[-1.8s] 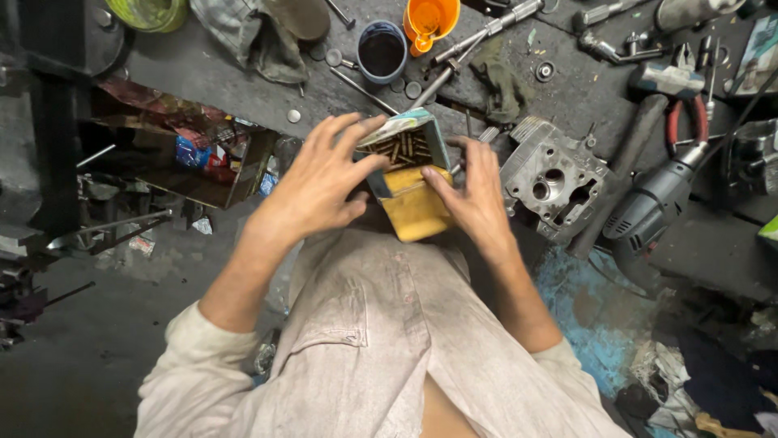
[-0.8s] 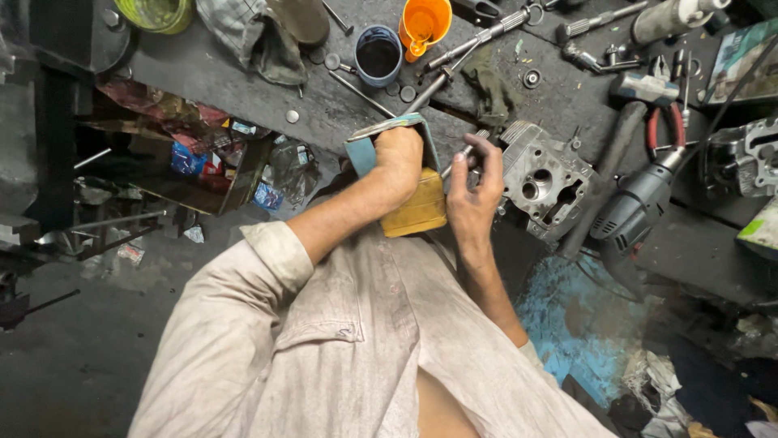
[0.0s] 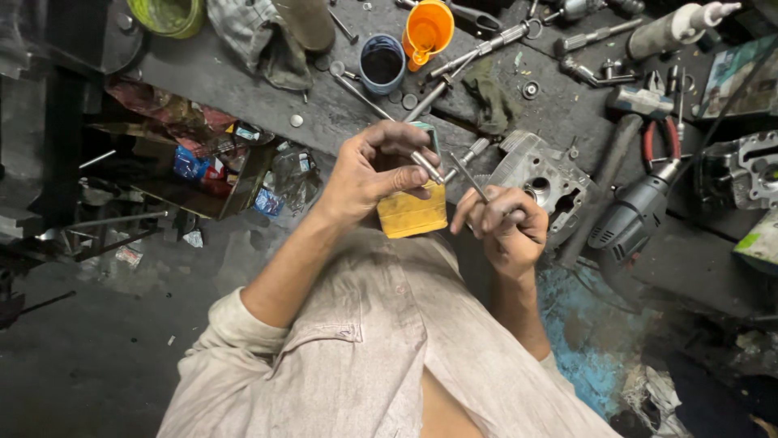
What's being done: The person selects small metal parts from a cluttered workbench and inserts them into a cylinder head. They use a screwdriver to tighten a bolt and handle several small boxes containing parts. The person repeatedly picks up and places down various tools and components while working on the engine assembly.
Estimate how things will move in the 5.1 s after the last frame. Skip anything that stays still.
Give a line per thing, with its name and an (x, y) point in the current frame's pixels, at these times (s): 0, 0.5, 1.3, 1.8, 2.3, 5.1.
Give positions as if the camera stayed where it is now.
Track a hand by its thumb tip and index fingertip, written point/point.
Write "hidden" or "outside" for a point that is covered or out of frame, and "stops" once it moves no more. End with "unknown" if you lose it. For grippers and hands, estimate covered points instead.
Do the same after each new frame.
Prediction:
teal cardboard box with yellow flap: (412, 189) (412, 189) (441, 143) (438, 144) (436, 151) hidden
engine valve with thin stem: (474, 183) (477, 169) (498, 151) (600, 112) hidden hidden
left hand: (421, 176)/(422, 142) (418, 182)/(408, 143) (427, 182)/(393, 98) (432, 186)/(403, 110) (426, 196)/(422, 116) unknown
right hand: (511, 219)/(489, 223) (514, 194)/(495, 207) (457, 227)/(477, 175) (509, 155)/(538, 121) (466, 112)/(458, 111) (561, 244)/(575, 230)

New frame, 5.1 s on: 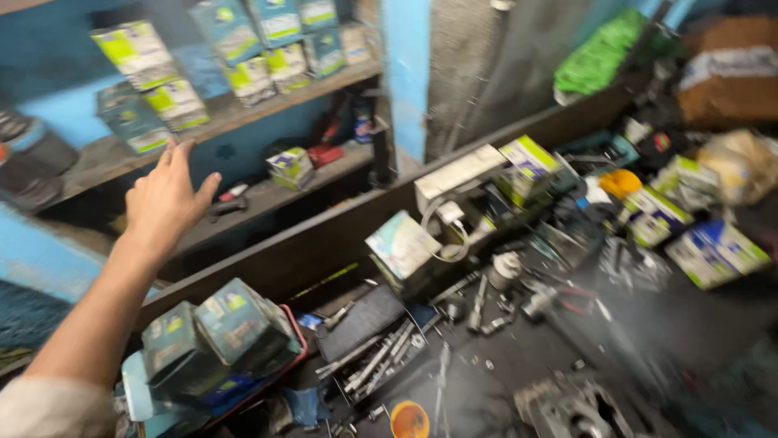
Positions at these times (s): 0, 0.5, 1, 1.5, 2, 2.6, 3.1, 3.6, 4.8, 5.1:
engine valve with thin stem: hidden hidden outside outside (610, 396) (604, 410) (687, 355) (748, 389) outside outside
left hand: (220, 178)/(188, 137) (451, 394)/(456, 350) outside outside outside/(572, 437) (596, 435)/(588, 427) (603, 409)/(593, 405) (627, 398)/(614, 393) (553, 246)/(542, 244) (564, 217)/(550, 209)
right hand: (647, 422)/(636, 399) (665, 380)/(655, 375) outside outside (617, 395)/(606, 394) (621, 424)/(587, 405) (682, 374)/(673, 358) (775, 403)/(726, 383) outside outside

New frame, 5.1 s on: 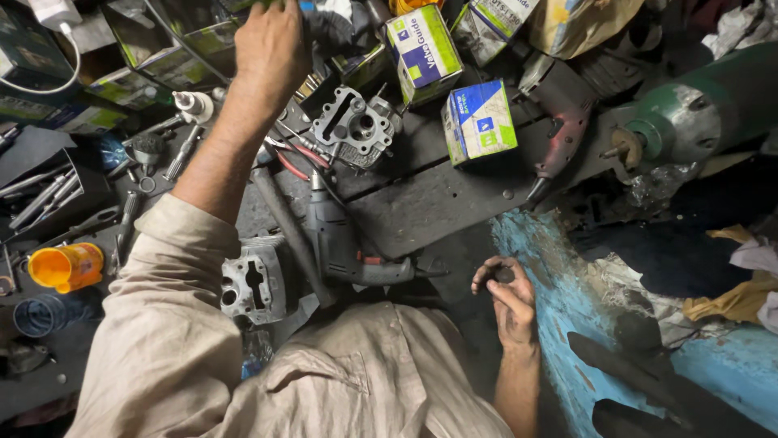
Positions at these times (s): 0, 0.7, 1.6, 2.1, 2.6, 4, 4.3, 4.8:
engine valve with thin stem: (502, 275) (539, 248) (537, 239) (551, 241) (524, 212) (500, 192) (480, 212) (484, 224)
green and white valve guide box: hidden (370, 31) (354, 46) stops
dark grey rag: (331, 24) (335, 44) (303, 76) stops
small metal valve guide: hidden hidden hidden hidden hidden (446, 164) (432, 175) (437, 190)
left hand: (310, 38)/(293, 20) (319, 35)/(315, 6) unknown
right hand: (494, 285)/(489, 263) (532, 258)/(525, 238) (531, 250)/(524, 230) (546, 247)/(538, 228) (522, 223)/(512, 207) (511, 225)/(512, 223) (513, 234)/(505, 240) (504, 246)/(506, 251)

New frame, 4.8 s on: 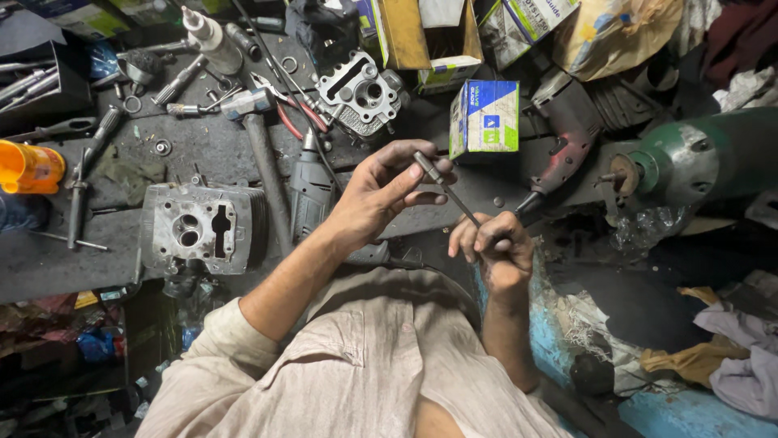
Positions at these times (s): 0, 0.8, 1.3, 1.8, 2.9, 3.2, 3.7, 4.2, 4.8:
engine valve with thin stem: (467, 213) (473, 236) (454, 218) (481, 203) (491, 220) (478, 212) (477, 218) (464, 212) (455, 214)
small metal valve guide: (428, 167) (452, 208) (441, 180) (451, 102) hidden hidden hidden hidden hidden
left hand: (411, 170)/(429, 150) (459, 225)/(470, 226) (444, 194)/(451, 191) (463, 115)/(465, 121) (450, 48)/(450, 54) (447, 48)/(447, 53) (449, 33)/(443, 25) (421, 157)/(442, 140) (417, 170)/(435, 154)
right hand: (482, 238)/(483, 245) (463, 255)/(469, 260) (451, 266)/(453, 250) (478, 244)/(475, 243) (489, 245)/(478, 245) (476, 237)/(465, 239) (475, 243)/(466, 243) (470, 254)/(471, 253) (472, 238)/(463, 251)

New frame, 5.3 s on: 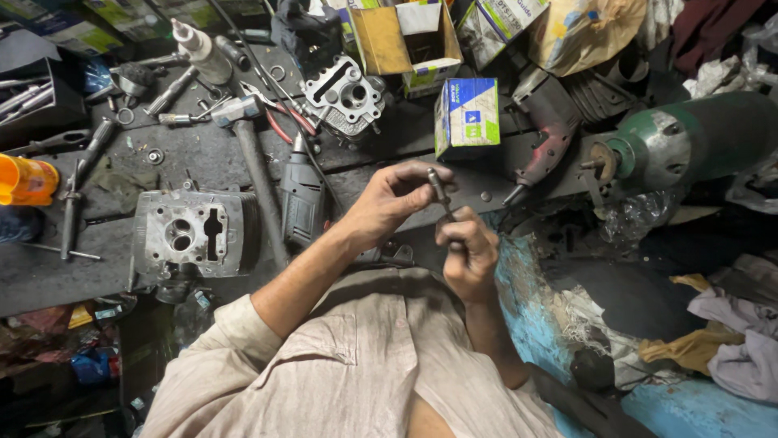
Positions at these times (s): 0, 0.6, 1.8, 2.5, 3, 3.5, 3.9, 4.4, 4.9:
engine valve with thin stem: (450, 217) (437, 219) (435, 223) (431, 215) (427, 205) (445, 206) (478, 225) (479, 219) (453, 196)
small metal valve guide: (436, 185) (424, 188) (408, 205) (423, 202) (312, 101) hidden hidden hidden hidden
left hand: (429, 192)/(445, 179) (420, 179)/(422, 178) (407, 214)/(420, 202) (431, 213)/(434, 217) (345, 103)/(338, 99) (420, 26)/(432, 0) (427, 58)/(431, 56) (419, 55)/(420, 43) (385, 140)/(399, 122)
right hand: (456, 239)/(446, 234) (443, 239)/(450, 243) (462, 249)/(454, 254) (443, 244)/(436, 245) (451, 244)/(435, 239) (455, 233)/(447, 240) (482, 248)/(471, 250) (482, 244)/(470, 245) (458, 228)/(458, 232)

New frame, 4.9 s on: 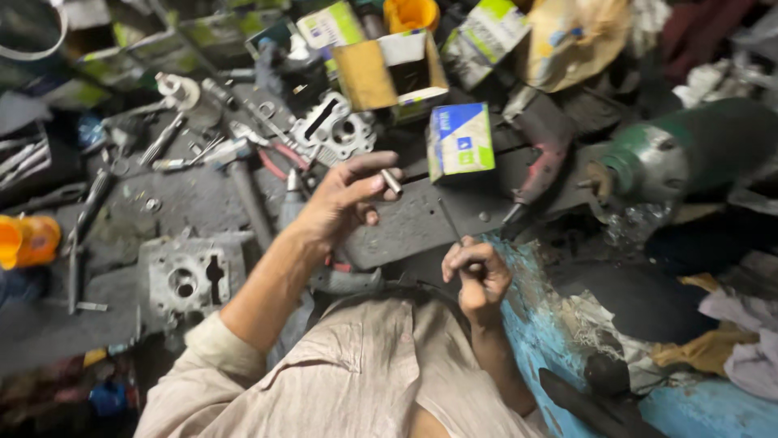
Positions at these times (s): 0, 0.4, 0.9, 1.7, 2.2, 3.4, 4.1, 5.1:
engine valve with thin stem: (452, 226) (411, 220) (399, 244) (415, 242) (414, 255) (457, 240) (489, 258) (476, 243)
small metal valve guide: (390, 181) (367, 198) (368, 224) (383, 226) (392, 252) (411, 72) hidden hidden
left hand: (379, 179)/(392, 157) (345, 202)/(361, 195) (361, 224)/(374, 214) (379, 225)/(386, 216) (397, 262)/(398, 244) (400, 86)/(409, 72) (410, 83)/(417, 82) (415, 151)/(414, 129)
right hand: (460, 257)/(460, 263) (437, 284)/(427, 256) (429, 267)/(418, 271) (452, 274)/(438, 273) (445, 275)/(436, 278) (474, 260)/(476, 270) (502, 277)/(495, 283) (478, 261)/(476, 267)

